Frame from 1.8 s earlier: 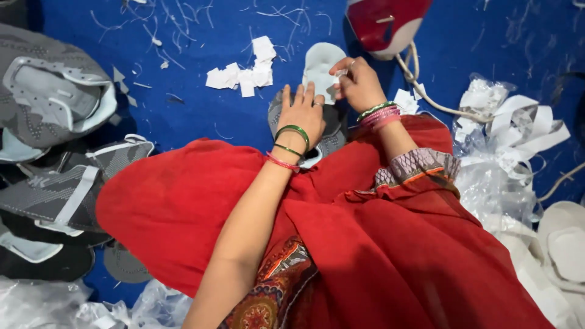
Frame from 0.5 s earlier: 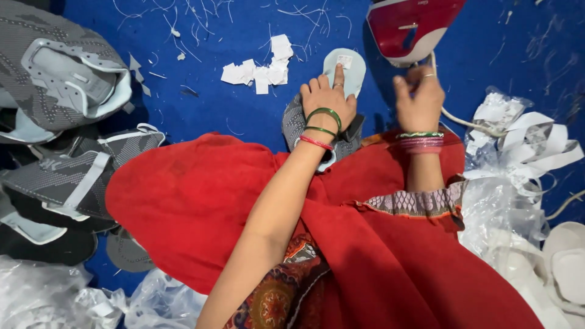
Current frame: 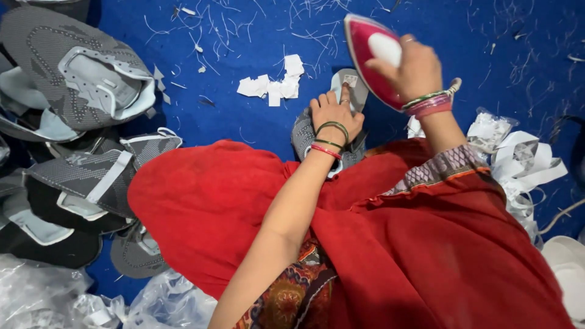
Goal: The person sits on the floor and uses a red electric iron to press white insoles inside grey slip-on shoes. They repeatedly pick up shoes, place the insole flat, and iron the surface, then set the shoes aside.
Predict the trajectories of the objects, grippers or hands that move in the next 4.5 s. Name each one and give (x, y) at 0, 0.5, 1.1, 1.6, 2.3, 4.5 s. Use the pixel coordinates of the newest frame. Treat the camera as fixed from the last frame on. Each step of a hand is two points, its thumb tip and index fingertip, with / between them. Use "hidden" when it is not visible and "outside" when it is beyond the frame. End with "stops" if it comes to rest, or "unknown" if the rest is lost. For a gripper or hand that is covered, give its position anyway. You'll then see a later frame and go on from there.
red electric iron: (379, 59) (388, 59) (379, 83) (368, 71) (435, 14) (424, 76)
grey shoe upper: (331, 131) (330, 123) (327, 130) (328, 128) (331, 108) hidden
grey shoe upper: (80, 71) (80, 71) (80, 71) (80, 71) (80, 71) (353, 113)
left hand: (357, 114)/(343, 84) (355, 126)/(343, 101) (354, 124)/(348, 99) (367, 133)/(347, 101) (352, 56)/(348, 39) (339, 113)/(346, 80)
right hand: (372, 61)/(397, 48) (361, 66)/(388, 49) (361, 82)/(387, 63) (347, 72)/(373, 46) (430, 24)/(444, 29) (394, 119)/(403, 95)

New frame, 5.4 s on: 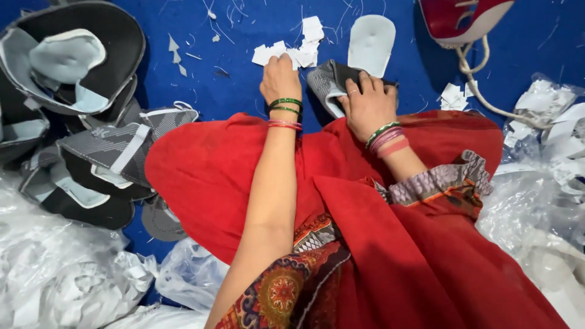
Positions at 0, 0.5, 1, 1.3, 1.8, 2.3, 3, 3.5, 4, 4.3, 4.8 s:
red electric iron: (460, 18) (460, 18) (460, 18) (460, 18) (460, 18) (460, 18) (460, 18) (470, 11) (411, 30) (399, 28) (391, 48)
grey shoe upper: (349, 84) (356, 88) (350, 94) (345, 93) (355, 96) (360, 104) (351, 104) (349, 107) (339, 94) (337, 96) (333, 98)
small white label: hidden hidden hidden (277, 36) (333, 30) (352, 38) (378, 50) (375, 51) hidden hidden hidden
left hand: (295, 70)/(288, 65) (300, 67)/(289, 58) (298, 48)/(292, 48) (270, 34)/(264, 23) (332, 35)/(328, 14) (380, 38)/(384, 33) (358, 82)/(373, 52) (354, 78)/(369, 54) (376, 92)/(369, 64) (379, 129)/(372, 92) (378, 127)/(373, 91)
right hand: (339, 101)/(348, 81) (338, 103)/(348, 89) (347, 98)/(347, 93) (347, 102)/(364, 66) (350, 107)/(381, 61) (350, 110)/(385, 53) (368, 105)/(391, 59) (461, 15)/outside (376, 36)/(406, 22) (372, 36)/(404, 23) (373, 47)/(406, 27)

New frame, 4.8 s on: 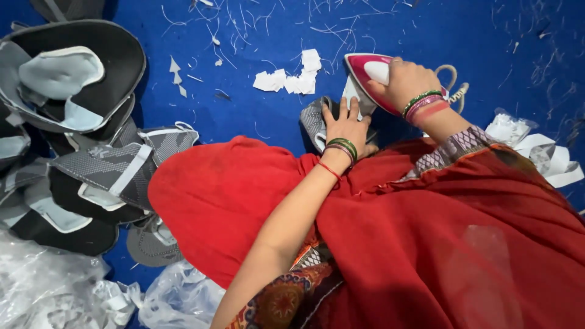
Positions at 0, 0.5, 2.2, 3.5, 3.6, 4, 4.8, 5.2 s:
red electric iron: (386, 82) (372, 75) (432, 47) stops
grey shoe upper: (71, 75) (71, 75) (71, 75) outside outside (375, 63) (384, 107) (359, 108)
right hand: (368, 81)/(395, 65) (356, 74)/(385, 61) (409, 76)/(439, 59) (360, 107)/(345, 106) (380, 88)/(344, 89) (396, 78)/(378, 63) (433, 95)/(427, 81) (373, 144)/(362, 127)

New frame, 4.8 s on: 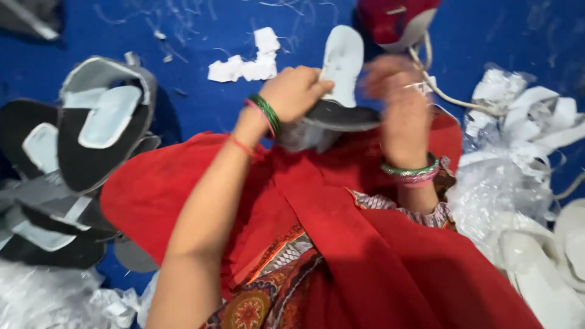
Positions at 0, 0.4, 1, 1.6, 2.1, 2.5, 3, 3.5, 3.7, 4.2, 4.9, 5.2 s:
red electric iron: (398, 21) (398, 21) (398, 21) (398, 21) (398, 21) (398, 21) (398, 21) (398, 21) (398, 21) (408, 4) (365, 28) (358, 40)
grey shoe upper: (331, 105) (310, 105) (314, 106) (312, 103) (312, 103) (312, 104) (310, 101) (309, 104) (310, 104) (314, 106) (310, 99) (308, 96)
small white label: hidden hidden hidden hidden hidden (439, 78) (331, 59) (331, 55) (333, 54) stops
left hand: (328, 78)/(317, 81) (331, 87)/(333, 74) (332, 92)/(335, 84) (332, 91)/(334, 83) (332, 95)/(334, 84) (331, 95)/(334, 84) (332, 96)/(333, 84) (332, 92)/(326, 59) (333, 92)/(326, 59) (333, 90)/(326, 59) (340, 90)/(322, 70) (349, 94)/(332, 69)
right hand: (382, 87)/(378, 69) (331, 143)/(320, 124) (466, 85)/(472, 84) (436, 87)/(437, 74) (435, 86)/(438, 74) (447, 77)/(450, 73) (334, 59)/(334, 58) (337, 56)/(341, 54) (342, 61)/(347, 56) (402, 18)/(421, 4) (341, 34)/(369, 4) (340, 45)/(364, 12)

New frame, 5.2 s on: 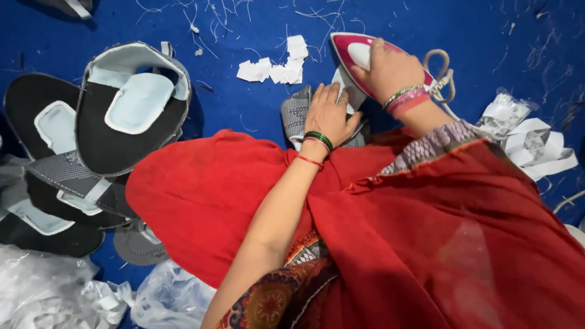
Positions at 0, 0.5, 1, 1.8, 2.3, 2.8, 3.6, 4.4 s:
red electric iron: (370, 66) (377, 58) (369, 60) (461, 29) (409, 16) (433, 46) stops
grey shoe upper: (320, 114) (323, 113) (322, 116) (333, 112) hidden hidden hidden hidden
grey shoe upper: (133, 108) (133, 108) (133, 108) (133, 108) (133, 108) (110, 93) (380, 101) (358, 116)
left hand: (359, 117)/(344, 91) (365, 131)/(342, 92) (363, 132)/(343, 94) (359, 106)/(346, 86) outside (154, 36)/(138, 16) (348, 99)/(326, 60) (355, 113)/(349, 86)
right hand: (355, 70)/(379, 42) (358, 62)/(384, 30) (353, 58)/(382, 38) (445, 40)/(464, 42) (392, 38)/(422, 26) (417, 85)/(440, 77) (397, 92)/(370, 78) (355, 150)/(352, 133)

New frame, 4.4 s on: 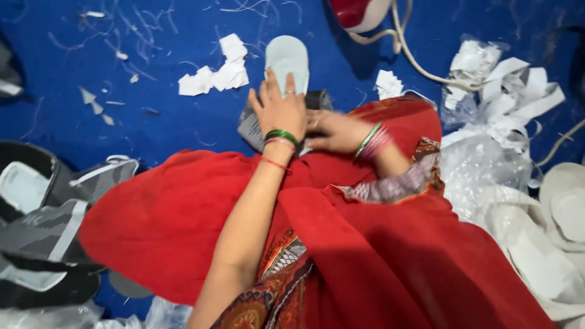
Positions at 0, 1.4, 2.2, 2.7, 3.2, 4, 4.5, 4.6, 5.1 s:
red electric iron: (360, 13) (360, 13) (360, 13) outside (340, 37) (329, 48) (334, 6) (319, 37) outside
small white label: hidden (362, 67) (308, 60) (312, 59) hidden hidden (314, 47) stops
left hand: (303, 97)/(288, 70) (310, 102)/(302, 78) (316, 90)/(300, 62) (322, 89)/(304, 63) (336, 92)/(310, 66) (339, 114)/(312, 74) (336, 117)/(309, 74) (335, 117)/(309, 75) (329, 120)/(313, 75)
right hand: (309, 137)/(304, 119) (370, 64)/(369, 60) (316, 56)/(317, 48) outside (314, 48)/(339, 19) (313, 46)/(338, 20) (310, 18)/outside (304, 37)/(334, 9) outside

